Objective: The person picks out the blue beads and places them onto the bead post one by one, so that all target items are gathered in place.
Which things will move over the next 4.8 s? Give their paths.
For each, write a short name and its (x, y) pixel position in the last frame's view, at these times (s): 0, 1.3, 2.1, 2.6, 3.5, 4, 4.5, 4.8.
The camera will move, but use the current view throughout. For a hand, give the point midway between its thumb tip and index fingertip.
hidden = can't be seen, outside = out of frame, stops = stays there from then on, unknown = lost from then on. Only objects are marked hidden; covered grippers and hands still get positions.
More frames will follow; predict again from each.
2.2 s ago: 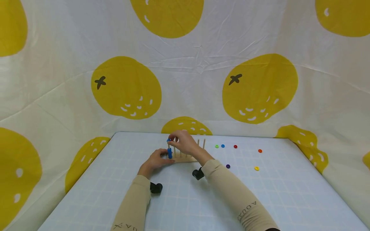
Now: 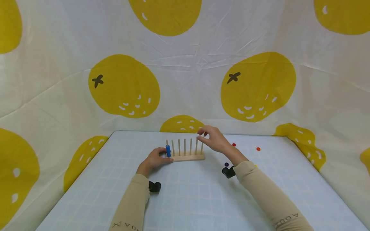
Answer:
blue bead: hidden hidden (220, 146) (219, 150) (211, 146) (206, 142) (191, 137) (181, 138)
right hand: (197, 137) (220, 141) (221, 150) (220, 152) (212, 149) (205, 145) (190, 141) (179, 141)

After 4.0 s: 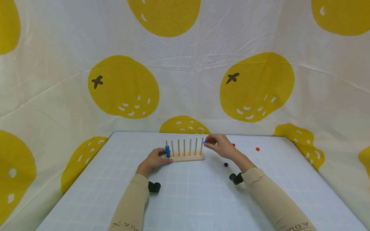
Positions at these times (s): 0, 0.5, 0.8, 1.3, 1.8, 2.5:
blue bead: (205, 142) (191, 138) (180, 138) (170, 139) (167, 139) (167, 145)
right hand: (204, 145) (189, 141) (179, 141) (169, 142) (165, 142) (168, 142)

